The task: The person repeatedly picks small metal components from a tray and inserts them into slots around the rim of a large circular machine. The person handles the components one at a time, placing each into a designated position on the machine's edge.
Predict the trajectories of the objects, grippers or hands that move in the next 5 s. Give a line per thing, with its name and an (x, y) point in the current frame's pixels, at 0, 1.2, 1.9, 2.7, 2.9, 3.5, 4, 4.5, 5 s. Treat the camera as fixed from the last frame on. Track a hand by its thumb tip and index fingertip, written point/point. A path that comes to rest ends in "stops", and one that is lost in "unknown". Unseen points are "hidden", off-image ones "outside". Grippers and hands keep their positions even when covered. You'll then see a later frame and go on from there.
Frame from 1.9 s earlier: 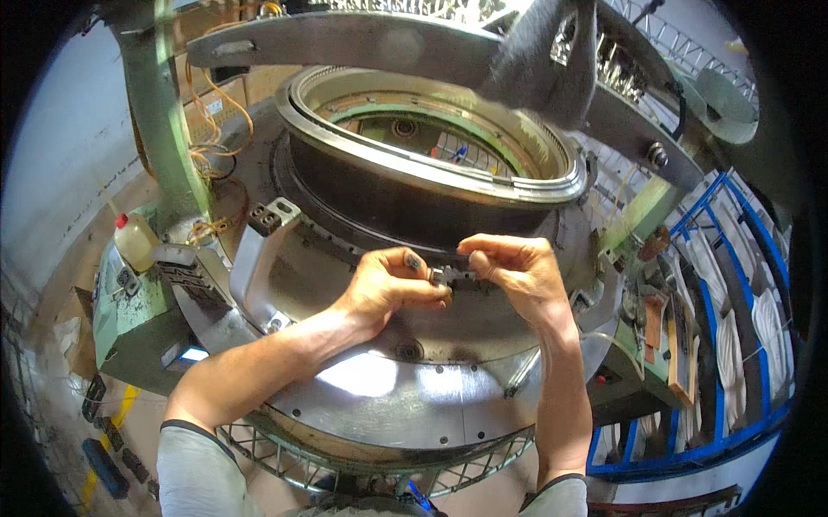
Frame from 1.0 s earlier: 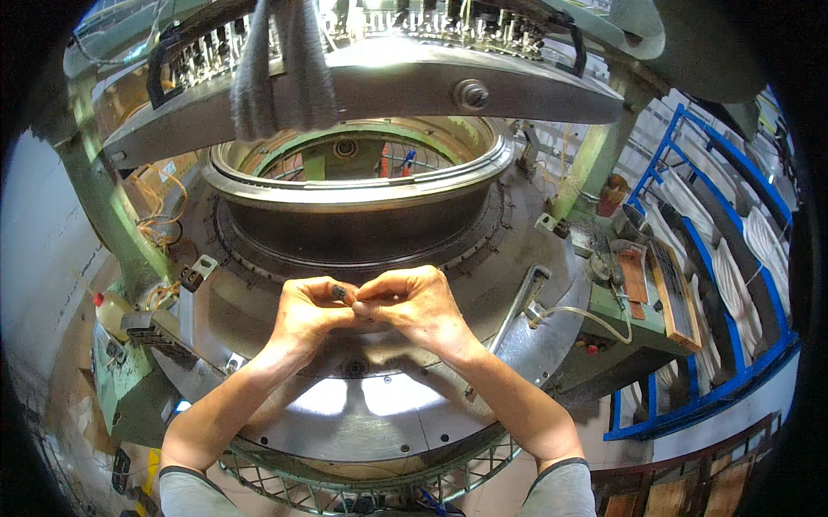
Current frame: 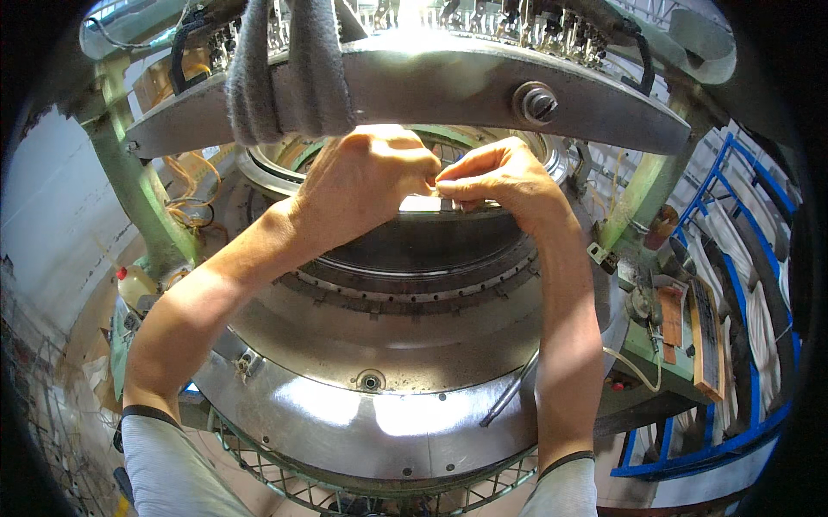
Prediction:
stack of small flat metal plates: (435, 189) (433, 200) (440, 202) (448, 204) (450, 205) (452, 202) (455, 202) (456, 201) (448, 189)
left hand: (419, 181)/(425, 178) (411, 194)/(427, 190) (446, 201)/(456, 199) (429, 199)/(438, 191) (433, 201)/(446, 194) (428, 193)/(449, 192) (436, 202)/(453, 194) (446, 202)/(451, 194) (440, 198)/(442, 173)
right hand: (442, 188)/(441, 179) (437, 196)/(434, 188) (456, 196)/(448, 187) (451, 191)/(445, 183) (452, 190)/(447, 182) (456, 193)/(449, 180) (461, 192)/(455, 180) (461, 190)/(457, 180) (454, 186)/(459, 184)

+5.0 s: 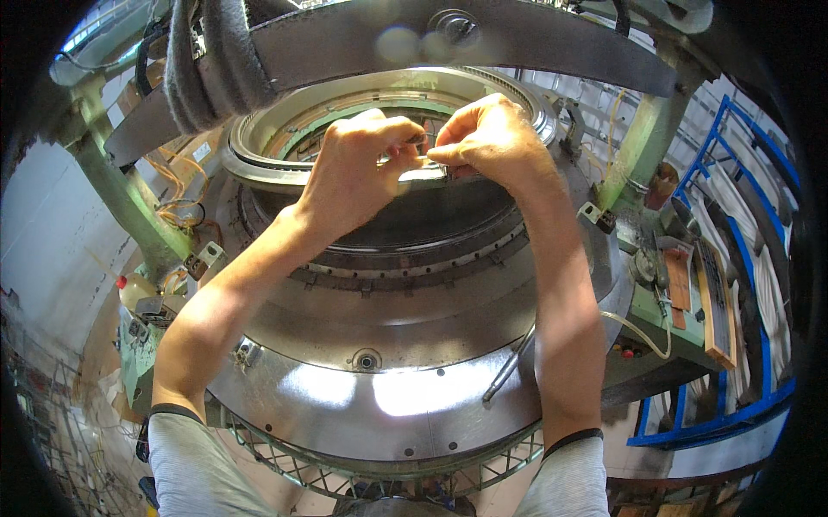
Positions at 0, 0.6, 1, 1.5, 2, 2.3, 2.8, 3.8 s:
stack of small flat metal plates: (428, 158) (445, 173) (439, 170) (396, 198) (418, 309) (419, 307) (421, 312) (422, 314)
left hand: (420, 167)/(419, 142) (444, 189)/(443, 155) (451, 181)/(446, 145) (398, 209)/(390, 175) (421, 323)/(428, 300) (419, 316)/(426, 301) (421, 319)/(427, 305) (422, 323)/(428, 310)
right hand: (434, 154)/(440, 151) (451, 150)/(446, 149) (468, 131)/(466, 127) (399, 154)/(403, 137) (419, 165)/(418, 155) (414, 191)/(413, 155) (420, 191)/(419, 151) (428, 192)/(428, 168)

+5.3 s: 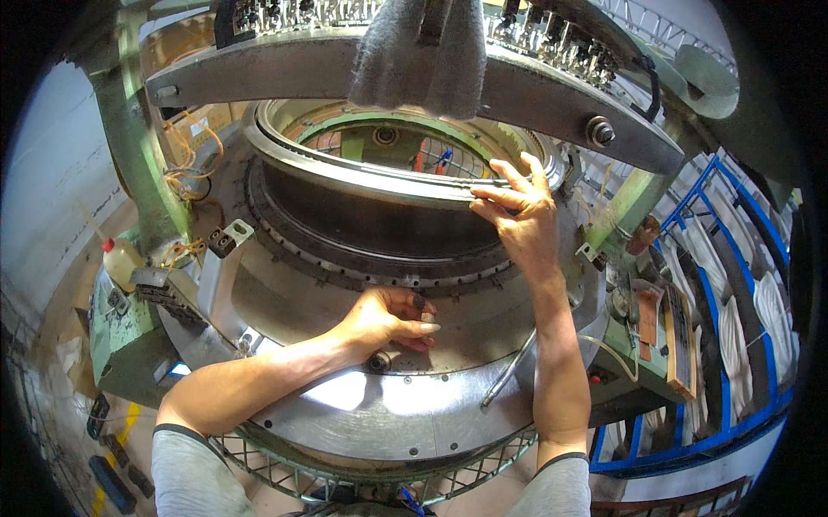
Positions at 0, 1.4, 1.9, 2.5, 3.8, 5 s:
stack of small flat metal plates: (427, 319) (421, 286) (458, 223) (417, 269) (420, 292) (421, 293)
left hand: (432, 328)/(431, 315) (417, 289)/(413, 275) (409, 276)/(409, 260) (407, 270)/(405, 255) (417, 291)/(412, 278) (416, 291)/(412, 280)
right hand: (473, 208)/(475, 189) (428, 297)/(427, 294) (466, 240)/(464, 242) (422, 280)/(425, 281) (482, 214)/(484, 221) (478, 207)/(482, 193)

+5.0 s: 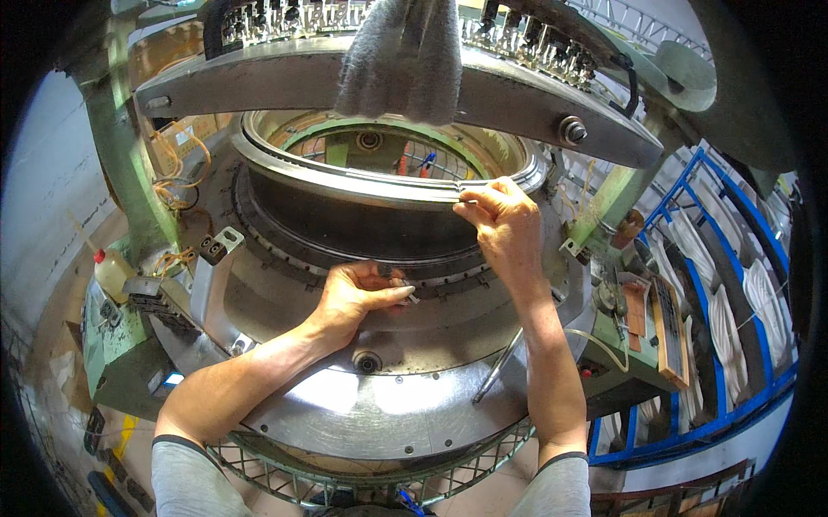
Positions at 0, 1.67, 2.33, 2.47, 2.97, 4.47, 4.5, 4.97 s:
stack of small flat metal plates: (409, 293) (462, 382) (604, 389) (621, 386) (650, 377) (672, 325) stops
left hand: (403, 291)/(399, 281) (443, 371)/(450, 355) (603, 393)/(601, 381) (622, 390)/(620, 380) (650, 382)/(650, 374) (669, 328)/(669, 322) (669, 327)/(669, 322) (665, 323)/(664, 316)
right hand: (461, 207)/(464, 193) (463, 414)/(479, 406) (671, 340)/(670, 334) (680, 322)/(680, 317) (661, 310)/(660, 303) (675, 326)/(679, 316) (675, 325)/(679, 317) (670, 310)/(669, 306)

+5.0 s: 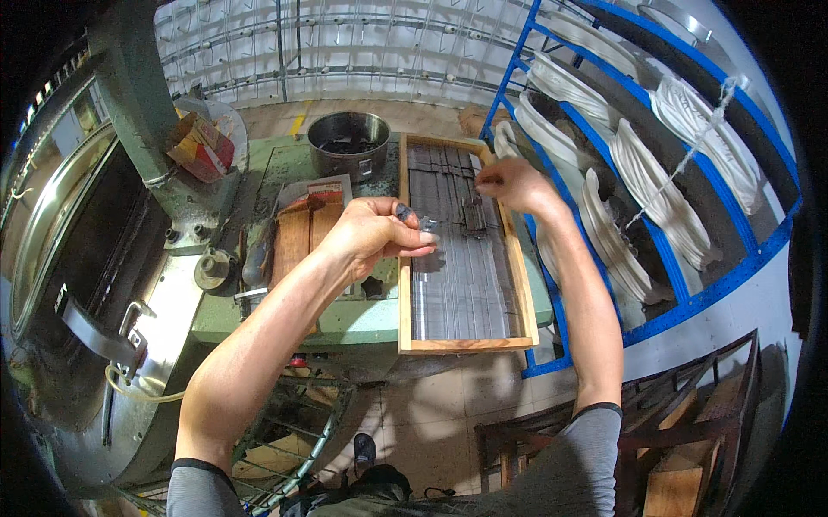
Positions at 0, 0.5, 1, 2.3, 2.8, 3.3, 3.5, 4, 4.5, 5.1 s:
stack of small flat metal plates: (427, 226) (423, 227) (420, 225) (389, 249) (155, 391) (68, 434) (64, 437) (54, 410) (59, 400) (57, 391)
left hand: (424, 233)/(411, 223) (420, 235)/(409, 225) (418, 232)/(408, 223) (389, 263)/(377, 244) (166, 408)/(153, 388) (68, 446)/(63, 438) (65, 446)/(61, 440) (57, 413)/(52, 404) (64, 406)/(57, 394) (60, 400)/(57, 386)
right hand: (476, 189)/(476, 182) (469, 208)/(471, 196) (471, 202)/(472, 199) (403, 242)/(400, 240) (163, 391)/(155, 383) (71, 424)/(67, 424) (65, 430)/(61, 428) (53, 407)/(51, 405) (58, 400)/(54, 396) (59, 389)/(53, 385)

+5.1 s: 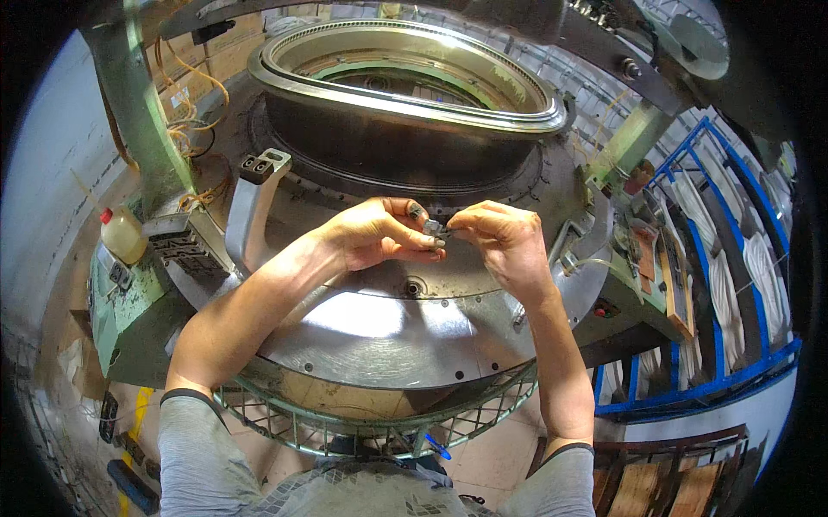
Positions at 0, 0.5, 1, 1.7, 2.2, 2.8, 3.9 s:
stack of small flat metal plates: (435, 229) (428, 225) (426, 233) (429, 234) (432, 251) (433, 244) (418, 236)
left hand: (427, 243)/(422, 222) (424, 239)/(429, 220) (423, 245)/(426, 225) (425, 247)/(421, 227) (427, 264)/(423, 245) (426, 254)/(420, 240) (416, 242)/(413, 228)
right hand: (464, 230)/(456, 220) (470, 226)/(455, 215) (449, 238)/(445, 225) (463, 228)/(456, 220) (451, 258)/(445, 239) (451, 250)/(446, 236) (420, 257)/(422, 223)

